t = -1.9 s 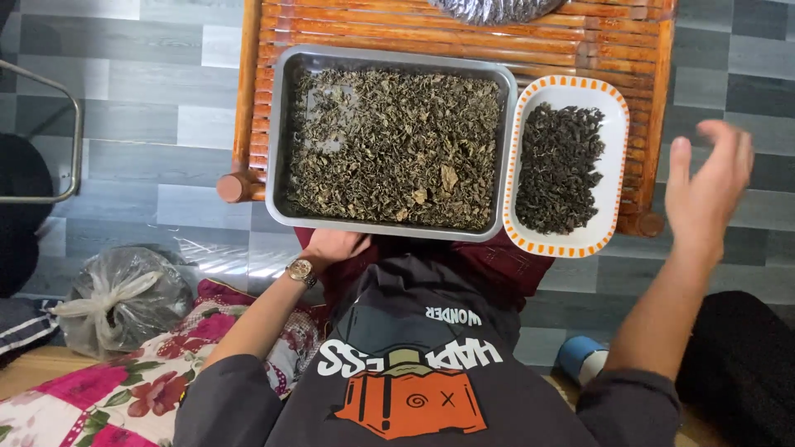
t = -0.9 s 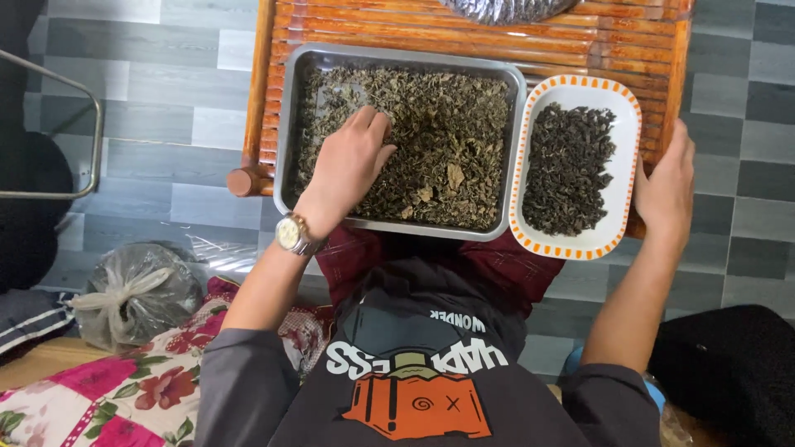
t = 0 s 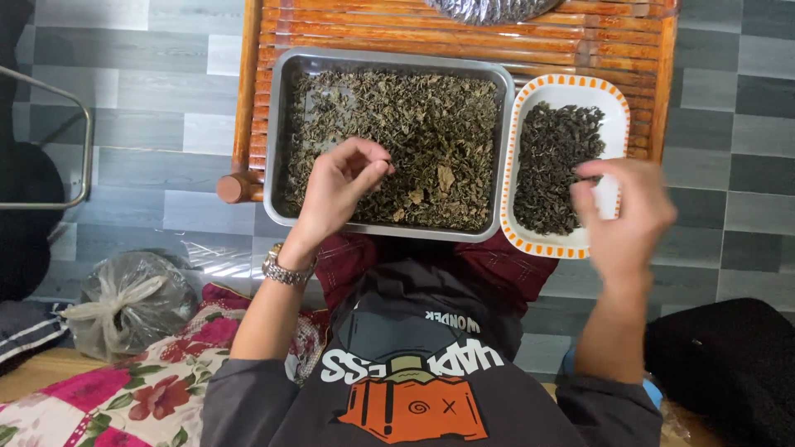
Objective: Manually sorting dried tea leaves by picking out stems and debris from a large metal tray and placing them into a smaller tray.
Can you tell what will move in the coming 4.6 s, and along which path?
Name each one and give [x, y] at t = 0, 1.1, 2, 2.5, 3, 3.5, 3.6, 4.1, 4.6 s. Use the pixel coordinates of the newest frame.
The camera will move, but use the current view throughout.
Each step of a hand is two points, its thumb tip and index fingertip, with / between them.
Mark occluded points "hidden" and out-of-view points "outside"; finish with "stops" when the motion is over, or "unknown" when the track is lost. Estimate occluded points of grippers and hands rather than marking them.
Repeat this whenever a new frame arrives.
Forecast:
small dark dried tea leaf: hidden hidden hidden hidden hidden [392, 154] [392, 160] [401, 180] [426, 165]
left hand: [386, 165]/[388, 161] [435, 209]/[439, 200] [392, 149]/[397, 147] [387, 160]/[396, 142] [384, 154]/[394, 146] [388, 163]/[391, 150] [388, 169]/[389, 156] [400, 187]/[401, 174] [397, 182]/[397, 172]
right hand: [582, 177]/[586, 173] [476, 206]/[475, 206] [549, 192]/[550, 184] [492, 204]/[493, 193] [506, 209]/[510, 199] [496, 209]/[496, 199] [475, 205]/[472, 196] [410, 178]/[406, 174] [429, 168]/[426, 157]

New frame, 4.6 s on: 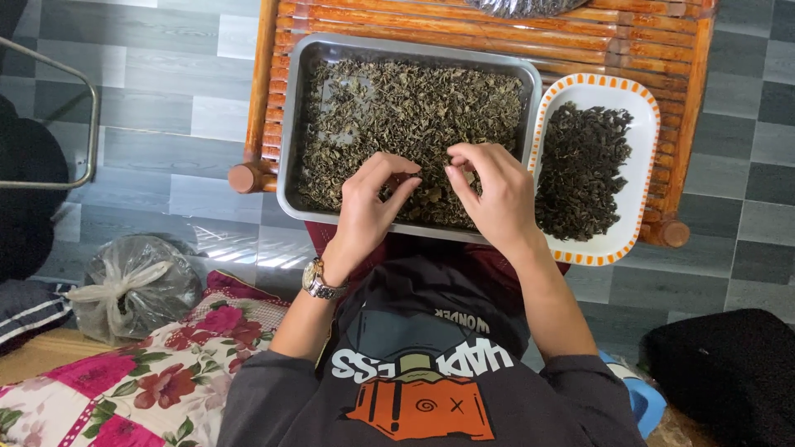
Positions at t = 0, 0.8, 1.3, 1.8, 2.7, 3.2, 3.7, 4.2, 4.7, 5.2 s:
small dark dried tea leaf: [448, 161] [456, 185] hidden hidden hidden hidden hidden hidden hidden hidden
small dark dried tea leaf: hidden hidden hidden hidden hidden hidden hidden [436, 140] [461, 176] [467, 188]
left hand: [417, 177]/[418, 167] [423, 189]/[431, 182] [539, 216]/[562, 206] [444, 201]/[448, 139] [401, 130]/[408, 121] [406, 134]/[412, 126] [420, 141]/[422, 130] [429, 144]/[436, 137] [450, 178]/[458, 171] [458, 193]/[463, 188]
right hand: [451, 164]/[449, 152] [466, 184]/[460, 179] [606, 196]/[602, 194] [591, 196]/[590, 193] [564, 198]/[567, 195] [571, 202]/[573, 198] [575, 196]/[576, 191] [515, 194]/[519, 186] [467, 179]/[469, 171] [474, 184]/[474, 183]

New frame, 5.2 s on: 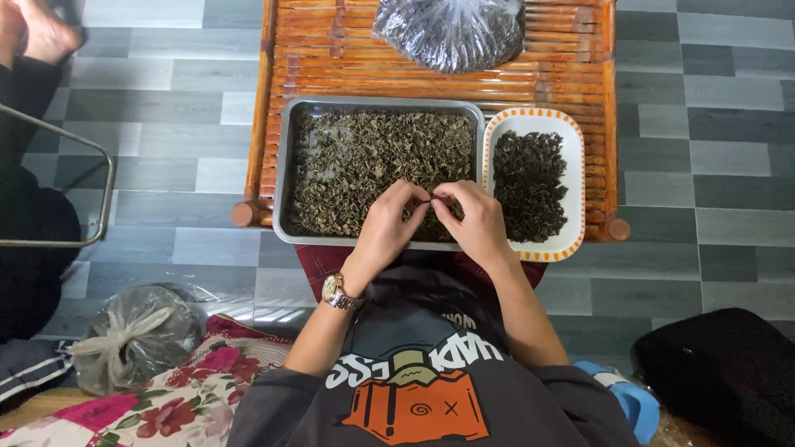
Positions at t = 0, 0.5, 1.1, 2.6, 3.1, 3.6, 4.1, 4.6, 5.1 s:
left hand: [424, 202]/[427, 198] [421, 206]/[425, 202] [426, 214]/[424, 208] [423, 211]/[425, 210] [425, 211]/[425, 207] [425, 211]/[426, 207] [400, 212]/[390, 194] [396, 214]/[383, 203] [399, 212]/[394, 197]

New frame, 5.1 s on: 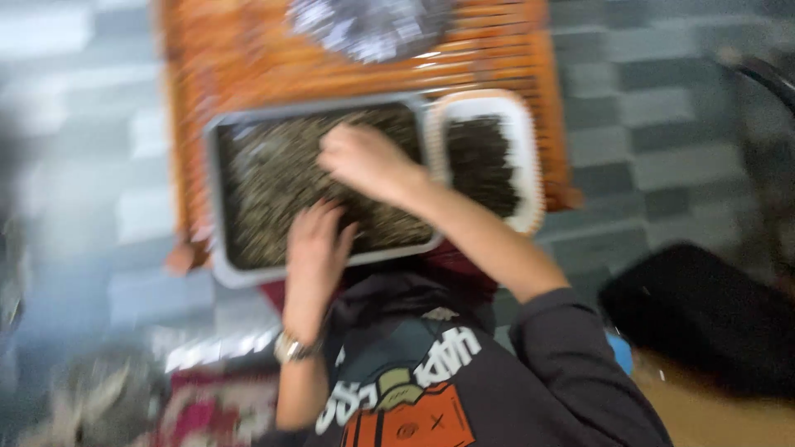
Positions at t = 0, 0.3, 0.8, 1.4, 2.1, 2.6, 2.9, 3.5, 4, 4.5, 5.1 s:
left hand: [351, 226]/[342, 212] [353, 225]/[351, 211] [301, 196]/[292, 172] [320, 198]/[317, 185] [318, 202]/[314, 196] [332, 199]/[328, 196] [331, 205]/[327, 203] [326, 230]/[324, 226] [311, 162]/[301, 150] [314, 167]/[318, 146] [319, 200]/[326, 183]
right hand: [331, 171]/[338, 168] [369, 187]/[367, 182] [382, 192]/[385, 168] [361, 168]/[355, 159] [365, 168]/[358, 163] [376, 170]/[368, 168] [359, 186]/[356, 179] [364, 212]/[363, 208] [404, 215]/[409, 213] [426, 207]/[430, 215] [441, 218]/[449, 221]

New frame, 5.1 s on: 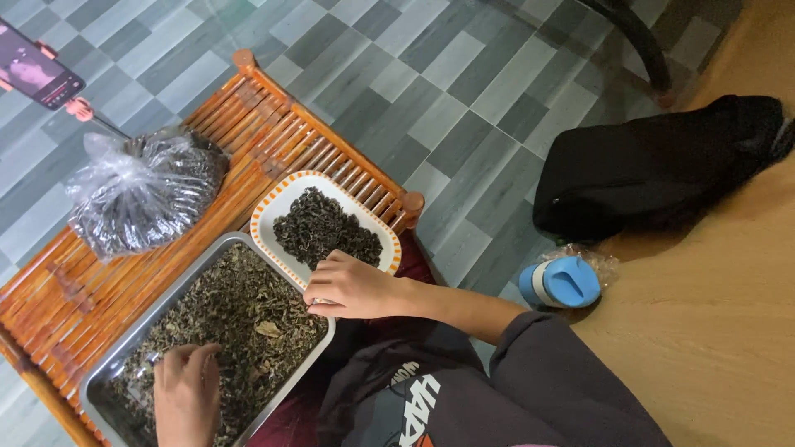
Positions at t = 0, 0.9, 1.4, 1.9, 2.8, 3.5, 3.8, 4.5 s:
left hand: [219, 366]/[213, 349] [237, 344]/[231, 324] [232, 353]/[224, 344] [228, 362]/[224, 348] [233, 368]/[217, 340] [222, 370]/[214, 351] [222, 367]/[214, 354] [213, 366]/[209, 362]
right hand: [307, 310]/[317, 306] [314, 304]/[319, 301] [273, 316]/[257, 310] [272, 314]/[247, 316] [262, 54]/[270, 64] [259, 310]/[234, 312] [251, 315]/[239, 320] [248, 317]/[241, 318]

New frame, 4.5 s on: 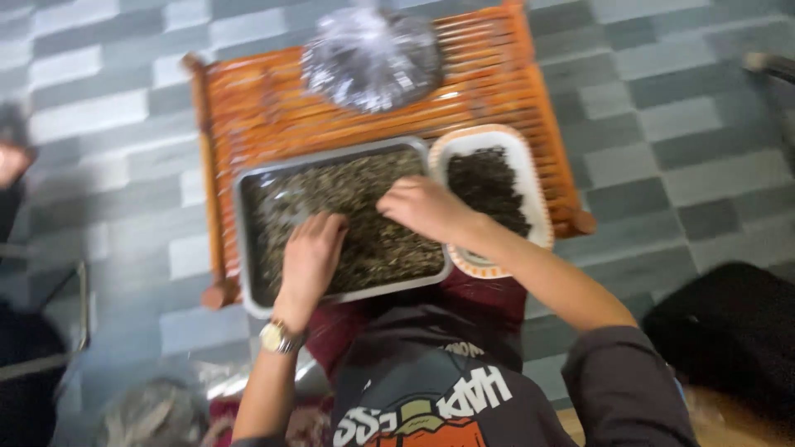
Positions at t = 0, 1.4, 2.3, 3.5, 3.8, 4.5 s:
left hand: [342, 230]/[342, 225] [365, 231]/[366, 221] [348, 236]/[346, 234] [332, 257]/[332, 254] [319, 255]/[319, 252] [332, 249]/[320, 231]
right hand: [385, 213]/[381, 210] [394, 215]/[388, 211] [385, 227]/[379, 221] [371, 233]/[357, 213] [353, 233]/[345, 221] [380, 235]/[373, 215]

